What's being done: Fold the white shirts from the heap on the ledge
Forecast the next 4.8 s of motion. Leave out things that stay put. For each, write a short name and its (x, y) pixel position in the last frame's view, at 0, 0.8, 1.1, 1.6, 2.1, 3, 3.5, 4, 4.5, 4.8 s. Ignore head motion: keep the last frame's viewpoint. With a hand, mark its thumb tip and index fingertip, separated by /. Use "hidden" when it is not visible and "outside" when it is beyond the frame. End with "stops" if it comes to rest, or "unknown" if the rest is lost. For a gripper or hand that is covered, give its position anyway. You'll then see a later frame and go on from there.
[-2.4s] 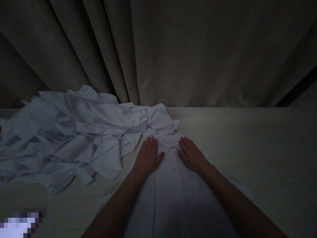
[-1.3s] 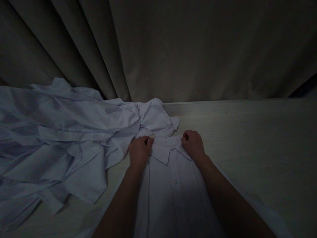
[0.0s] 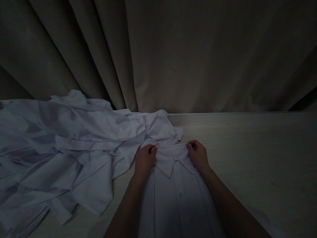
white collared button-up shirt: (179, 205) (180, 207) (181, 205) (180, 207) (177, 214) stops
left hand: (156, 148)/(156, 149) (154, 145)/(155, 148) (153, 149)/(154, 152) (155, 146)/(152, 146) (169, 162)/(163, 152) (172, 157)/(160, 147) (174, 157)/(167, 147) (172, 157)/(167, 147) outside/(129, 217) outside/(128, 223)
right hand: (188, 144)/(188, 146) (189, 144)/(188, 144) (191, 145)/(188, 145) (189, 145)/(189, 144) (182, 155)/(180, 147) (175, 156)/(177, 142) (178, 150)/(181, 140) (176, 157)/(180, 146) (208, 216)/(206, 189) (206, 226)/(204, 196)

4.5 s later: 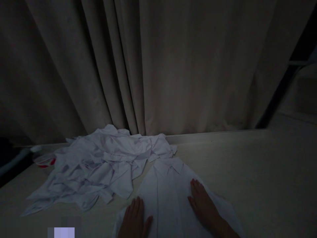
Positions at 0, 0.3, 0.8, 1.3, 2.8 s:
white collared button-up shirt: (173, 208) (173, 208) (173, 208) (173, 208) (186, 226)
left hand: (149, 216)/(144, 200) (150, 221)/(144, 203) (160, 221)/(160, 204) outside/(205, 218) (197, 180)/(188, 165)
right hand: (189, 197)/(190, 183) (187, 202)/(188, 187) (196, 186)/(192, 176) (194, 185)/(194, 174) (226, 201)/(231, 210)

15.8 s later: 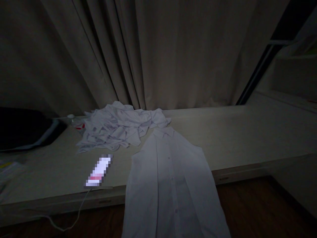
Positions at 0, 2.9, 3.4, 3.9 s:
white collared button-up shirt: (173, 188) hidden hidden (168, 163)

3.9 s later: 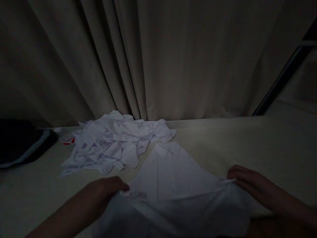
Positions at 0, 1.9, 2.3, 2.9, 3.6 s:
white collared button-up shirt: (173, 198) (173, 204) (175, 215) stops
right hand: (233, 182)/(228, 185) (239, 221)/(235, 221) outside/(245, 225) (159, 186)/(157, 176) (140, 175)/(141, 176)

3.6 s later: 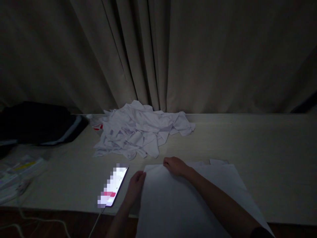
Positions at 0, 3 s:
left hand: (145, 174)/(146, 177) (100, 214)/(106, 194)
right hand: (165, 164)/(164, 165) outside

